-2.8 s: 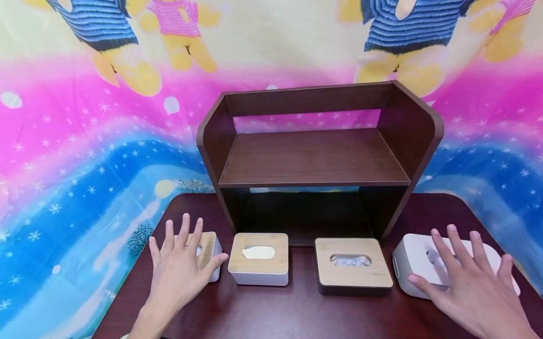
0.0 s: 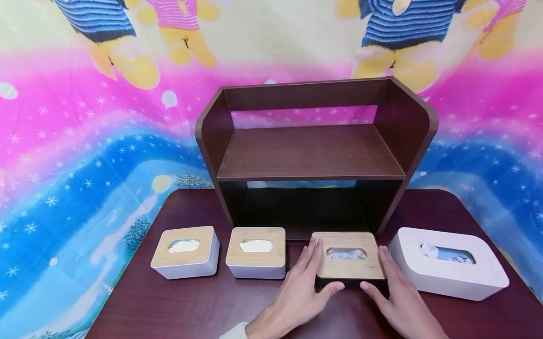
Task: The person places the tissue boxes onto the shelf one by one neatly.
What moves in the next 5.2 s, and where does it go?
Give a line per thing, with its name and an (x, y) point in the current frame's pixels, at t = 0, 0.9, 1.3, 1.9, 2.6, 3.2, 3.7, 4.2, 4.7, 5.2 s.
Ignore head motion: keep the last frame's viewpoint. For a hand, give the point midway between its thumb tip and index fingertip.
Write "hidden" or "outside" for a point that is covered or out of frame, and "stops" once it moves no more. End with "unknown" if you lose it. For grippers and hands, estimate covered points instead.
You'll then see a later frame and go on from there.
black tissue box with wooden lid: (348, 260) (349, 260) (348, 260) (348, 258) (341, 237) (343, 226) stops
left hand: (335, 262) (321, 265) (320, 266) (319, 263) (316, 245) (318, 231) (317, 229) (317, 230) (321, 225) (290, 219)
right hand: (373, 264) (384, 269) (383, 270) (384, 269) (378, 243) (377, 233) (374, 230) (373, 230) (373, 225) (356, 233)

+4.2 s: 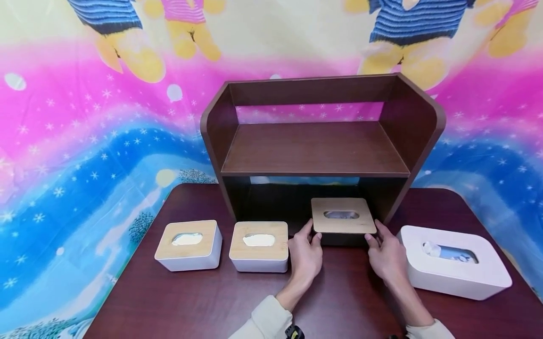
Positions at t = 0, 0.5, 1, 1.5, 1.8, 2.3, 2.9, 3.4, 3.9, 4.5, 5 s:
white tissue box with wooden lid: (259, 247) (259, 247) (259, 247) (259, 247) (259, 247) (259, 247) (259, 247) (260, 247) (260, 247) (271, 235) (276, 217)
left hand: (320, 226) (324, 222) (293, 215) (255, 221) (244, 232) (242, 244) (240, 247) (237, 252) (238, 252) (250, 240) (254, 220)
right hand: (376, 227) (377, 223) (359, 231) (340, 240) (325, 246) (303, 251) (288, 254) (287, 252) (288, 251) (299, 238) (303, 220)

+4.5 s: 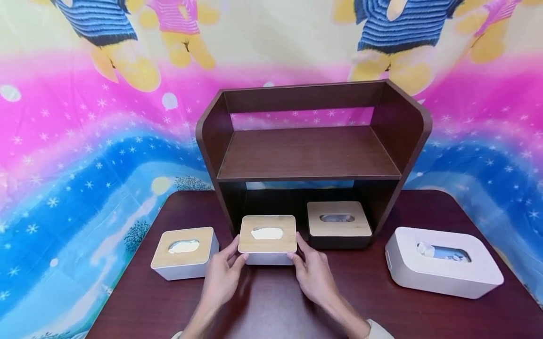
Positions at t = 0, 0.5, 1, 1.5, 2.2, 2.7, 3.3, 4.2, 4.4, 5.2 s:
white tissue box with wooden lid: (267, 239) (272, 222) (271, 216) (270, 217) (269, 216) (274, 212) stops
left hand: (246, 245) (250, 225) (251, 220) (251, 219) (250, 218) (244, 219) (212, 230) (157, 249) (158, 251) (164, 258)
right hand: (295, 242) (299, 224) (296, 218) (296, 217) (296, 217) (292, 221) (263, 240) (225, 254) (218, 254) (209, 254)

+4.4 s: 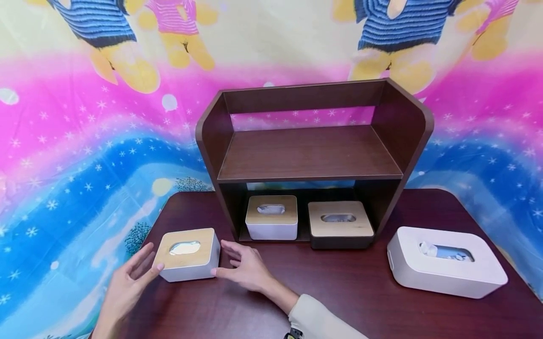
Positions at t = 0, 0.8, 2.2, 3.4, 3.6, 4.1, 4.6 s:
white tissue box with wooden lid: (187, 254) (186, 255) (220, 254) (267, 241) (270, 237) (270, 222) (265, 209)
left hand: (159, 252) (165, 260) (196, 262) (241, 244) (244, 239) (243, 223) (235, 208)
right hand: (219, 256) (210, 256) (248, 256) (296, 246) (300, 241) (302, 224) (299, 208)

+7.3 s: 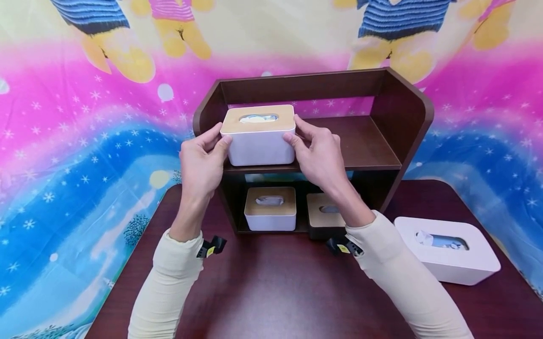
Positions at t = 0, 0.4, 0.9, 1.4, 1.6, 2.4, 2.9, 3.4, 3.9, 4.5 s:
left hand: (228, 128) (224, 136) (225, 173) (264, 208) (282, 217) (373, 247) (397, 246) (407, 243) stops
right hand: (291, 122) (300, 133) (325, 171) (364, 207) (383, 217) (469, 235) (512, 244) unknown

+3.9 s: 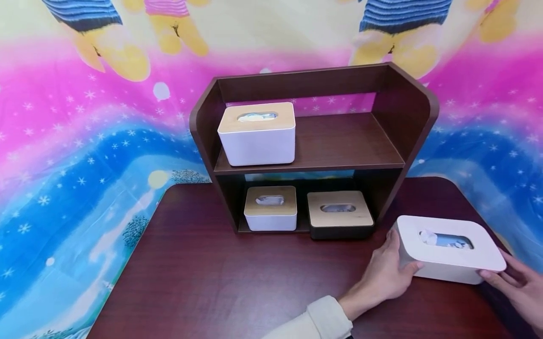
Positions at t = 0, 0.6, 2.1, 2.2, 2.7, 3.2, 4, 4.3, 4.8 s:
large all-white tissue box: (447, 249) (448, 252) (387, 248) (380, 247) (355, 242) (341, 239) (342, 232) (349, 224) (361, 204)
left hand: (414, 245) (412, 247) (347, 244) (341, 244) (316, 242) (301, 243) (299, 233) (302, 224) (307, 200)
right hand: (494, 253) (499, 257) (437, 255) (429, 254) (398, 248) (383, 244) (386, 235) (398, 225) (415, 200)

